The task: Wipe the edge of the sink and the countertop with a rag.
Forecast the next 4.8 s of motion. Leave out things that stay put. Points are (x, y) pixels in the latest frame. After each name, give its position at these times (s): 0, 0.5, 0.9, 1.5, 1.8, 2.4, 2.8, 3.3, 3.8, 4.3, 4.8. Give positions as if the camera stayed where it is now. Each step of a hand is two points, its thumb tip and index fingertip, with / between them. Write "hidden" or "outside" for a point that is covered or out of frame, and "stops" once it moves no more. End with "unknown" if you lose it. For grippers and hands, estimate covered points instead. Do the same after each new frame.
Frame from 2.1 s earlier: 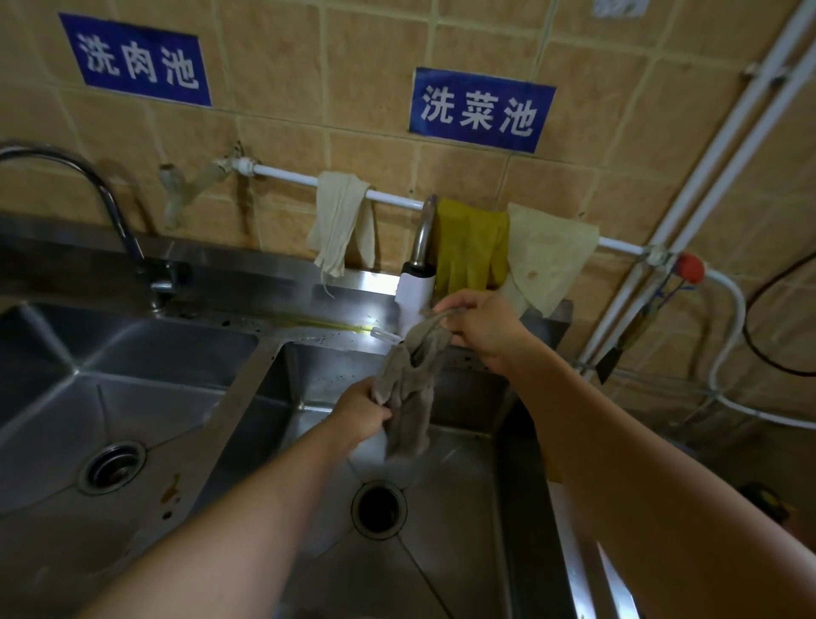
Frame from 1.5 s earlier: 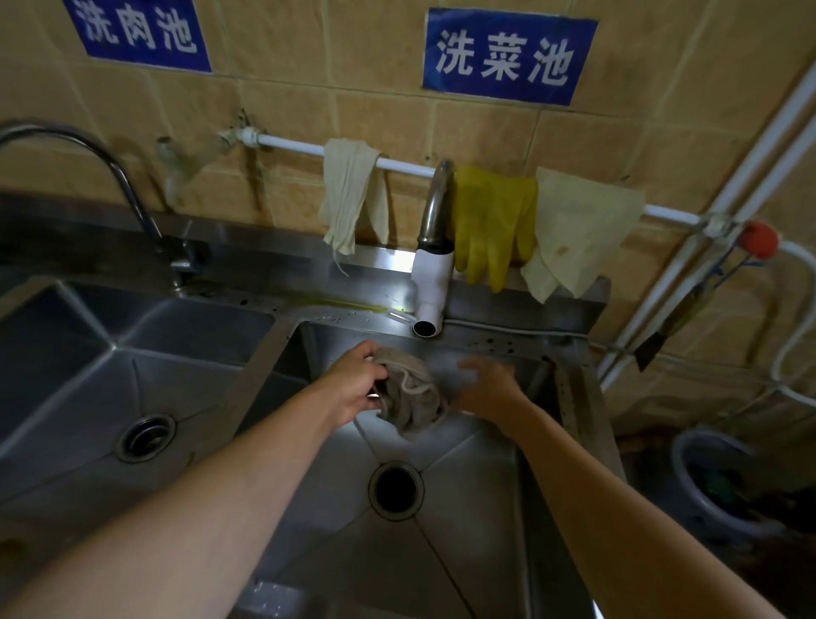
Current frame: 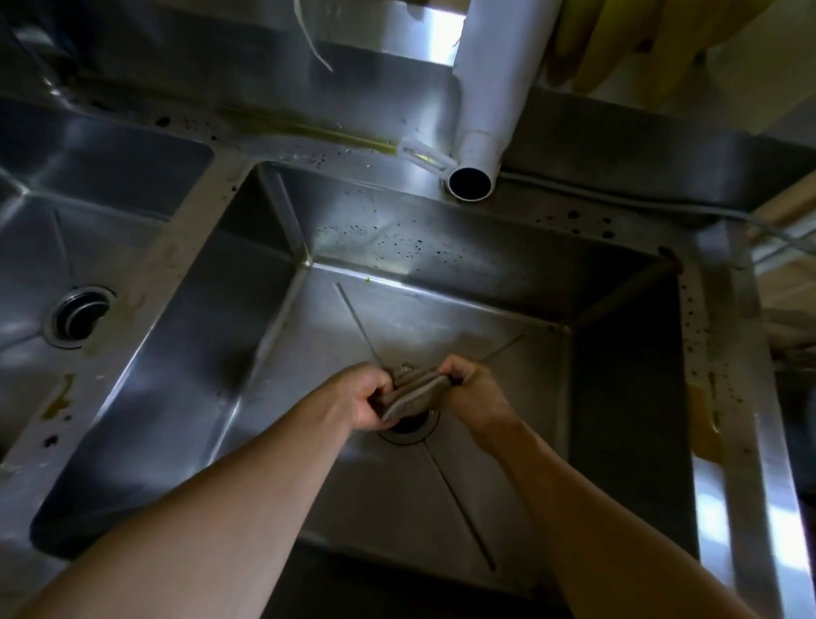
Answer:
grey-brown rag: (413, 393) (406, 385) (402, 393) (400, 403) (402, 403) (404, 404) (405, 387) (406, 402) (401, 404) (399, 413) (404, 407)
left hand: (381, 402)/(407, 390) (379, 392)/(393, 381) (393, 403)/(406, 396) (387, 413)/(389, 380) (391, 406)/(394, 382) (402, 424)/(403, 380) (388, 419)/(391, 403) (402, 436)/(395, 427) (395, 414)/(393, 406) (387, 412)/(392, 410) (417, 433)/(413, 388)
right hand: (430, 401)/(437, 387) (416, 398)/(411, 359) (412, 369)/(416, 383) (400, 376)/(396, 387) (404, 375)/(400, 383) (413, 373)/(407, 388) (403, 391)/(408, 362) (391, 377)/(400, 398) (397, 370)/(401, 384) (409, 375)/(416, 391) (405, 362)/(397, 387)

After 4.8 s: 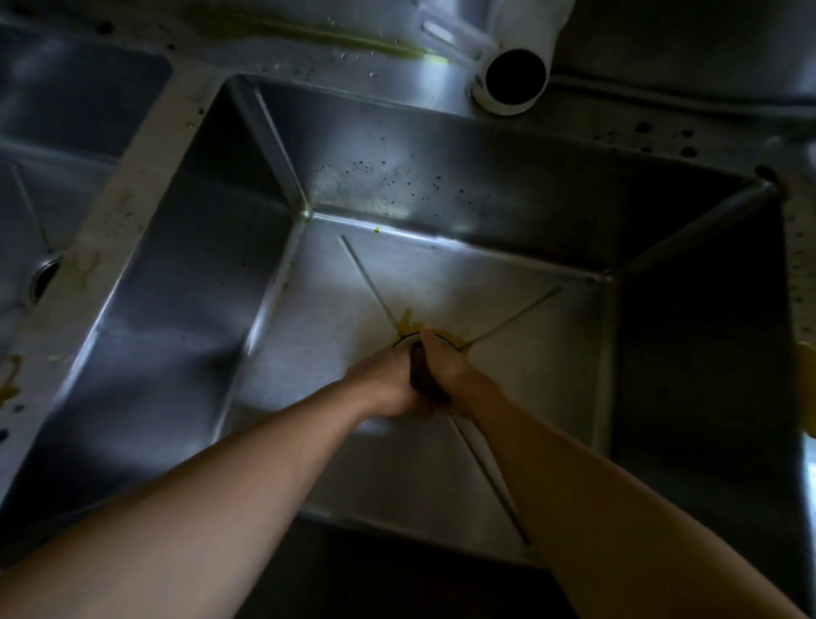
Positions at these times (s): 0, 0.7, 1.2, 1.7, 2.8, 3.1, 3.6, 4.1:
grey-brown rag: (423, 375) (428, 366) (423, 365) (423, 372) (420, 373) (420, 374) (419, 374) (415, 360)
left hand: (439, 405)/(433, 354) (435, 385)/(426, 386) (442, 379)/(436, 362) (431, 377)/(420, 364) (411, 370)/(406, 366) (406, 369)/(401, 366) (410, 370)/(405, 363) (404, 376)/(393, 371)
right hand: (423, 325)/(414, 352) (419, 338)/(416, 316) (410, 328)/(423, 354) (430, 336)/(424, 346) (434, 354)/(429, 357) (431, 356)/(429, 361) (433, 358)/(430, 361) (448, 354)/(442, 348)

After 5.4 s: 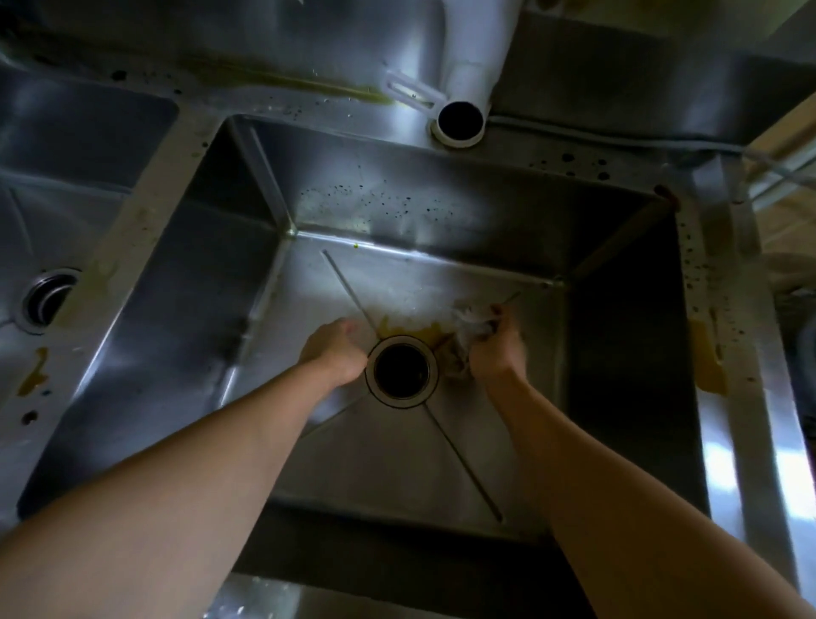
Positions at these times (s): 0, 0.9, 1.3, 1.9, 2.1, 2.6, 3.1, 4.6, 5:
grey-brown rag: (468, 336) (419, 321) (371, 334) (429, 372) (390, 382) (367, 369) (413, 360) (600, 258) (654, 280)
left hand: (355, 358)/(353, 324) (325, 369)/(331, 342) (317, 373)/(324, 333) (322, 398)/(334, 358) (321, 401)/(327, 362) (306, 401)/(309, 374) (336, 375)/(350, 318) unknown
right hand: (476, 327)/(489, 303) (425, 322)/(422, 294) (375, 339)/(364, 318) (432, 388)/(455, 364) (394, 391)/(405, 367) (374, 366)/(377, 346) (428, 348)/(432, 331) (589, 344)/(588, 339) outside

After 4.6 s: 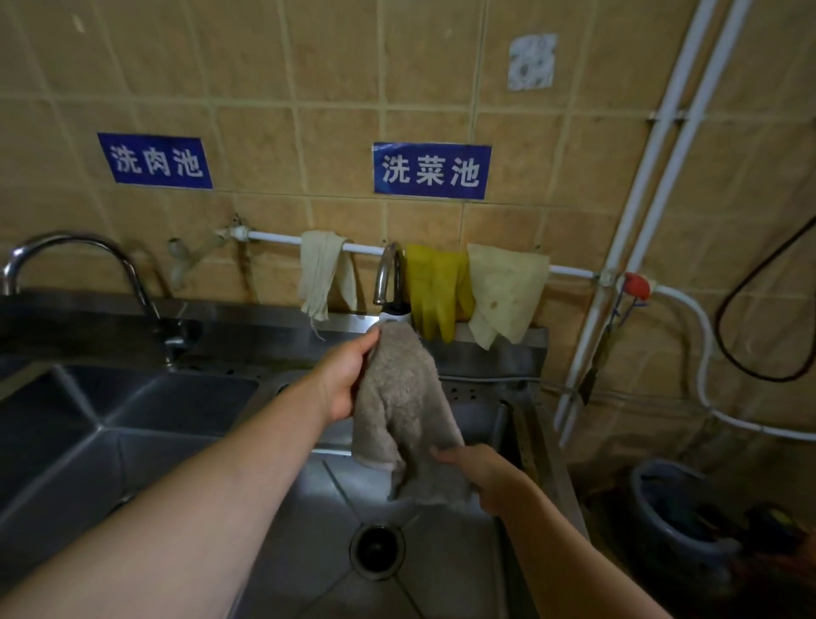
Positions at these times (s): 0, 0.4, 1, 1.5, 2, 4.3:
grey-brown rag: (405, 419) (426, 425) (420, 439) (435, 452) (451, 364) (436, 357)
left hand: (387, 325)/(406, 348) (334, 366)/(317, 361) (404, 393)/(410, 409) (396, 415)/(410, 408) (402, 413)/(412, 392) (409, 419)/(425, 387)
right hand: (425, 454)/(444, 464) (481, 420)/(492, 426) (446, 403)/(428, 413) (443, 441)/(464, 427) (450, 378)/(458, 358) (431, 364)/(426, 355)

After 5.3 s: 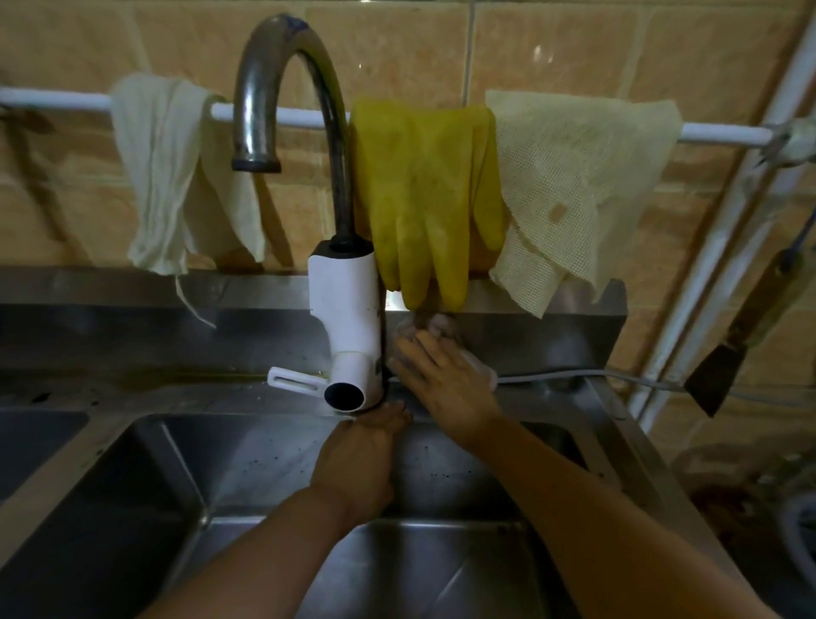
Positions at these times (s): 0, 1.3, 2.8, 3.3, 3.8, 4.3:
grey-brown rag: (433, 347) (436, 386) (599, 427) (697, 551) outside outside
left hand: (386, 459)/(416, 395) (388, 456)/(414, 405) (529, 475)/(533, 407) (546, 491)/(546, 417) (597, 606)/(651, 524) (605, 605)/(642, 525)
right hand: (421, 397)/(404, 371) (419, 423)/(398, 380) (559, 458)/(576, 395) outside/(647, 515) outside outside

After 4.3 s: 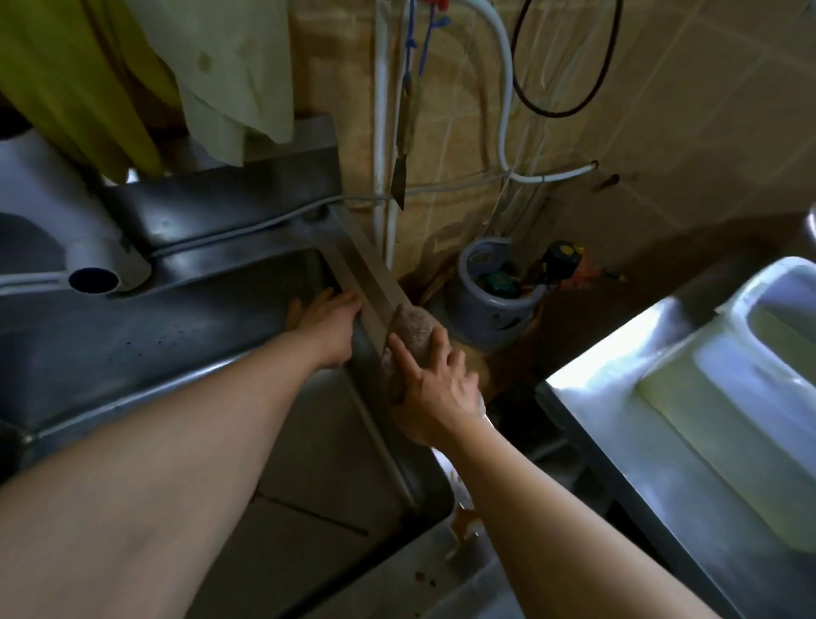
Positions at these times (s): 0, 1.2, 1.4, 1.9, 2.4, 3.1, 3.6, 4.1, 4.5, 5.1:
grey-brown rag: (412, 345) (459, 430) (498, 469) (512, 518) (498, 530) (498, 534) outside outside outside outside
left hand: (340, 337)/(360, 289) (385, 441)/(415, 379) (388, 442)/(418, 380) outside/(302, 564) outside outside outside outside outside outside
right hand: (393, 400)/(391, 331) (448, 485)/(436, 420) (475, 530)/(457, 464) (493, 593)/(460, 509) (474, 580)/(442, 519) (489, 591)/(454, 523) outside outside outside outside

